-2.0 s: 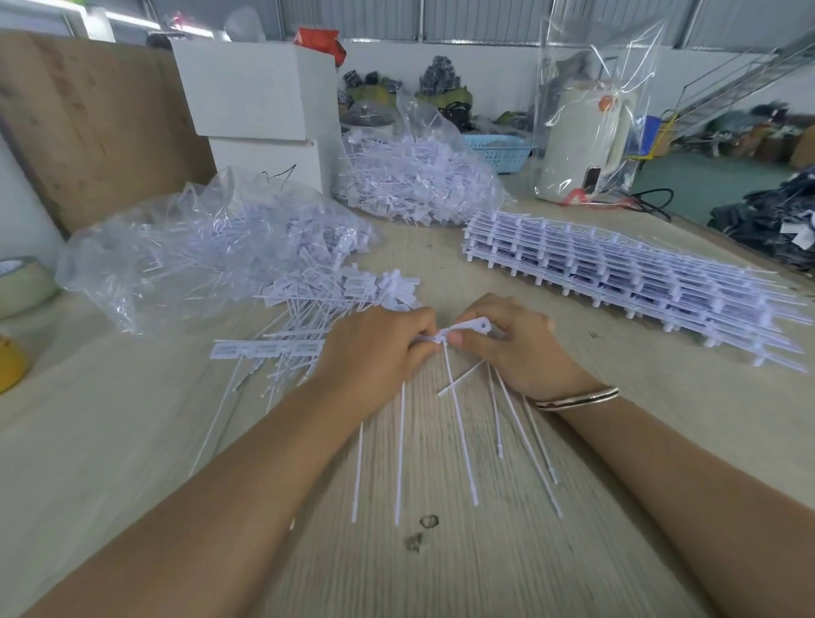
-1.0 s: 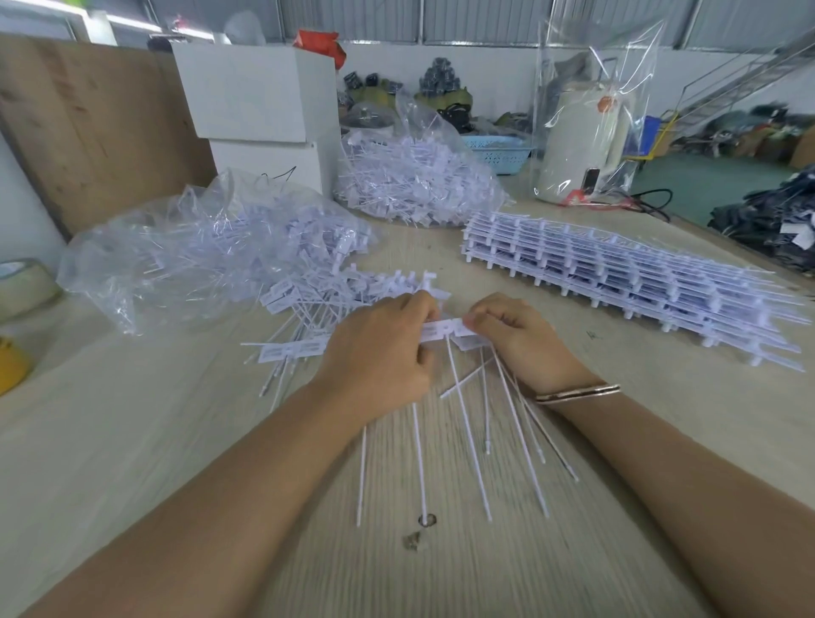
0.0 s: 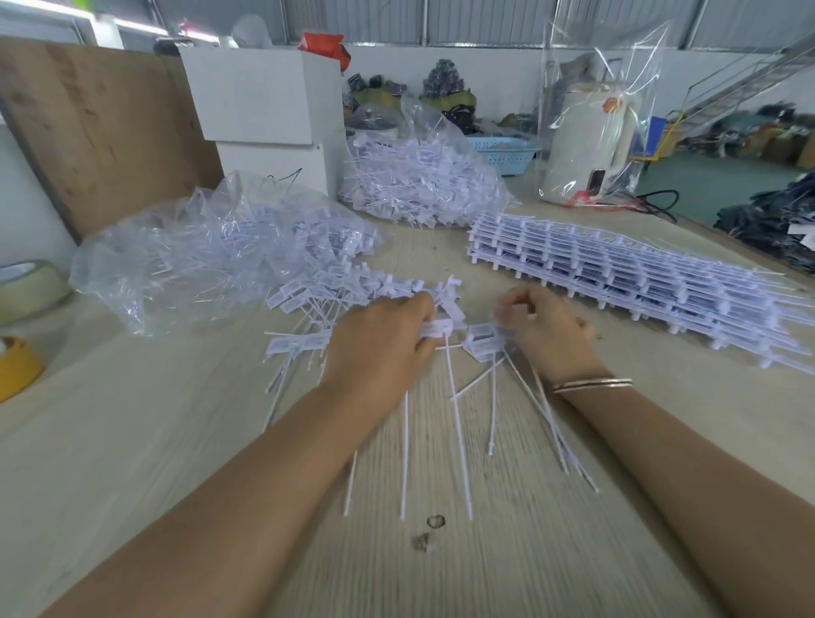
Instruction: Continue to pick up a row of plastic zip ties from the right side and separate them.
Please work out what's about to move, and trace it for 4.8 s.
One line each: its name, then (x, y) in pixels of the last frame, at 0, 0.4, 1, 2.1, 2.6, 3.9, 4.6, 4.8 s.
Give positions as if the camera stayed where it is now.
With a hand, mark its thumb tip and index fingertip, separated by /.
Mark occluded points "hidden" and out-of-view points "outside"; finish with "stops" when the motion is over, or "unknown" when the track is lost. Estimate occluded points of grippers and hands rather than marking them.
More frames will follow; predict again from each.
row of white zip ties: (427, 329) (434, 342) (469, 331) (430, 337) (453, 351) (444, 342) (449, 328) (455, 327)
left hand: (437, 322)/(427, 316) (458, 338)/(433, 316) (382, 322)/(367, 354) (460, 337)/(451, 334) (481, 355)/(462, 295) (460, 346)/(456, 306) (445, 333)/(449, 323) (455, 329)/(460, 320)
right hand: (499, 306)/(496, 306) (446, 330)/(449, 339) (515, 306)/(516, 318) (508, 281)/(518, 306) (449, 328)/(454, 346) (444, 320)/(449, 330) (456, 320)/(460, 328) (462, 318)/(464, 325)

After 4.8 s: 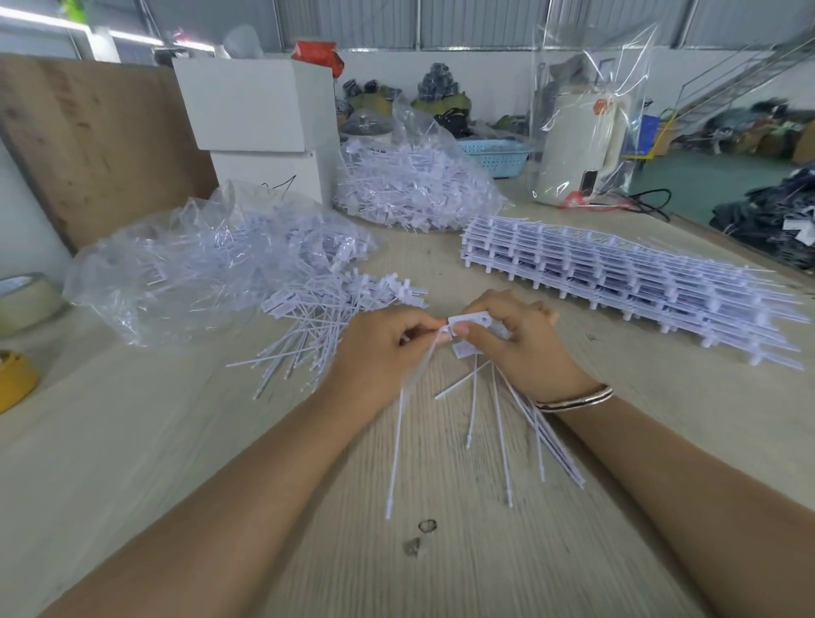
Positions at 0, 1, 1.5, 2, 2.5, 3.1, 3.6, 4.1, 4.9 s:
row of white zip ties: (446, 331) (425, 336) (447, 334) (454, 325) (473, 317) hidden hidden hidden hidden
small bunch of loose white zip ties: (494, 389) (494, 389) (494, 389) (494, 389) (494, 389) (494, 389) (452, 366) (438, 362) (434, 346)
left hand: (446, 334)/(451, 325) (442, 343)/(448, 319) (452, 350)/(448, 316) (441, 339)/(446, 326) (458, 324)/(461, 318) (408, 341)/(440, 295) (462, 355)/(419, 359) (453, 385)/(401, 342) (427, 364)/(395, 342)
right hand: (453, 322)/(454, 330) (471, 313)/(471, 313) (464, 317)/(474, 340) (448, 321)/(451, 326) (468, 313)/(469, 326) (505, 280)/(499, 296) (471, 371)/(470, 400) (522, 342)/(505, 331) (505, 324)/(469, 312)

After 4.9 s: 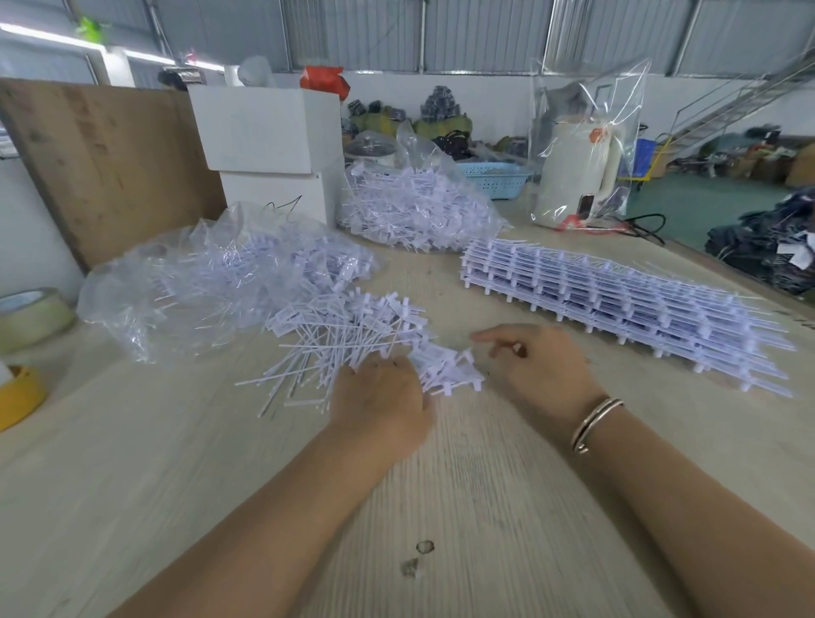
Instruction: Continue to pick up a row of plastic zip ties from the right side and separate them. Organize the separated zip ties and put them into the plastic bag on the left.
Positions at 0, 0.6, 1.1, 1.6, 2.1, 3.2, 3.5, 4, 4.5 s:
large bundle of loose white zip ties: (354, 329) (371, 326) (362, 333) (366, 327) (374, 331) (431, 309) (428, 308) (427, 316) (420, 305)
left hand: (426, 384)/(395, 362) (386, 348)/(338, 320) (379, 364)/(305, 328) (369, 329)/(325, 307) (383, 380)/(358, 367) (421, 337)/(410, 298) (411, 327)/(409, 281) (406, 329)/(422, 283) (486, 361)/(490, 358)
right hand: (502, 347)/(467, 334) (513, 340)/(482, 340) (372, 405)/(359, 384) (364, 392)/(334, 382) (412, 381)/(389, 386) (428, 358)/(451, 280) (441, 340)/(463, 256) (517, 361)/(493, 339) (549, 342)/(525, 340)

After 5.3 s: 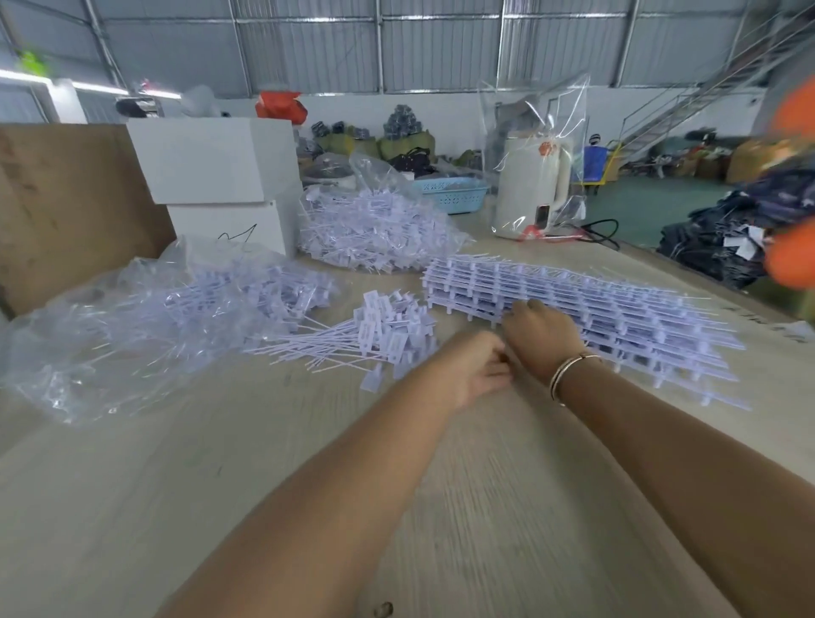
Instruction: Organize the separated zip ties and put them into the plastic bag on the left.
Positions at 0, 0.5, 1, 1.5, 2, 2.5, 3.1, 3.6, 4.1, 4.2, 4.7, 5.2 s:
row of white zip ties: hidden (538, 321) (463, 428) (329, 360) (243, 435) (231, 439) (220, 439) (217, 437) (242, 431) (240, 430) (240, 435) (214, 436)
left hand: (504, 354)/(515, 350) (500, 327)/(502, 326) (431, 316)/(440, 317) (368, 344)/(363, 358) (414, 410)/(411, 375) (399, 413)/(383, 410) (402, 394)/(378, 389) (405, 404)/(383, 340) (387, 400)/(379, 390) (385, 399)/(379, 394) (397, 401)/(396, 421) (394, 398)/(382, 344)
right hand: (517, 320)/(511, 317) (511, 329)/(504, 334) (525, 320)/(521, 326) (474, 277)/(461, 297) (423, 361)/(437, 390) (390, 401)/(397, 417) (435, 346)/(433, 355) (389, 376)/(389, 390) (382, 402)/(399, 405) (382, 404)/(392, 407) (391, 394)/(382, 399) (418, 373)/(417, 346)

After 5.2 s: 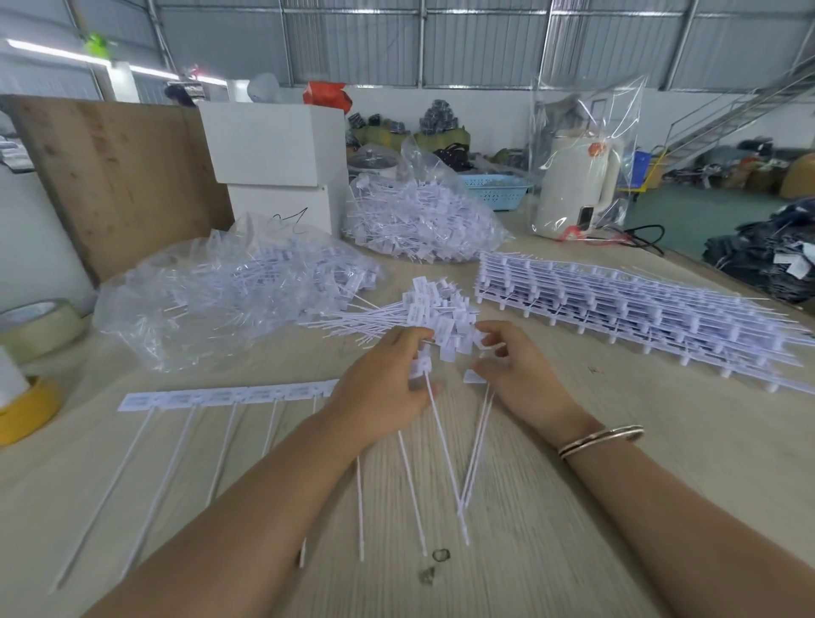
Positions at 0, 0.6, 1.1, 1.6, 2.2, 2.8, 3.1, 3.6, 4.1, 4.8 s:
row of white zip ties: (283, 392) (335, 372) (341, 372) (340, 370) (331, 376) (325, 374) (318, 371) (343, 367) (333, 370) (326, 375)
left hand: (446, 375)/(437, 325) (448, 367)/(442, 346) (448, 368)/(436, 353) (450, 370)/(438, 353) (443, 373)/(441, 360) (435, 390)/(441, 376) (423, 378)/(430, 346) (418, 369)/(444, 347) (439, 372)/(436, 359) (438, 378)/(437, 369)
right hand: (469, 355)/(470, 330) (462, 356)/(456, 364) (449, 368)/(445, 368) (444, 361)/(449, 376) (445, 364)/(446, 365) (451, 360)/(452, 366) (479, 351)/(468, 337) (437, 368)/(437, 367) (443, 365)/(451, 378) (459, 348)/(460, 350)

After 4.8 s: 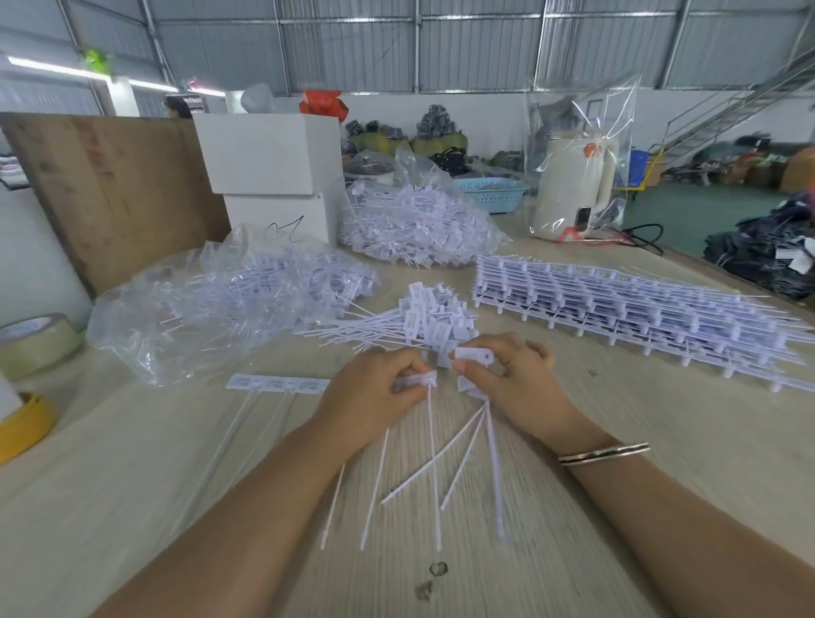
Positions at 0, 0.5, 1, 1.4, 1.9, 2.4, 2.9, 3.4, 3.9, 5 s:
row of white zip ties: (318, 386) (335, 378) (329, 382) (319, 389) (324, 392) (319, 389) (325, 389) (422, 378) (424, 384) (434, 362)
left hand: (432, 386)/(431, 377) (440, 378)/(436, 345) (429, 377)/(429, 354) (433, 382)/(430, 375) (442, 374)/(436, 368) (435, 377)/(418, 370) (436, 380)/(424, 356) (441, 384)/(444, 368) (449, 381)/(457, 365) (436, 366)/(437, 340)
right hand: (453, 355)/(453, 358) (435, 359)/(433, 354) (458, 357)/(462, 380) (433, 377)/(437, 380) (442, 359)/(442, 369) (454, 361)/(469, 361) (426, 380)/(435, 387) (435, 370)/(449, 386) (437, 369)/(447, 381) (463, 350)/(458, 363)

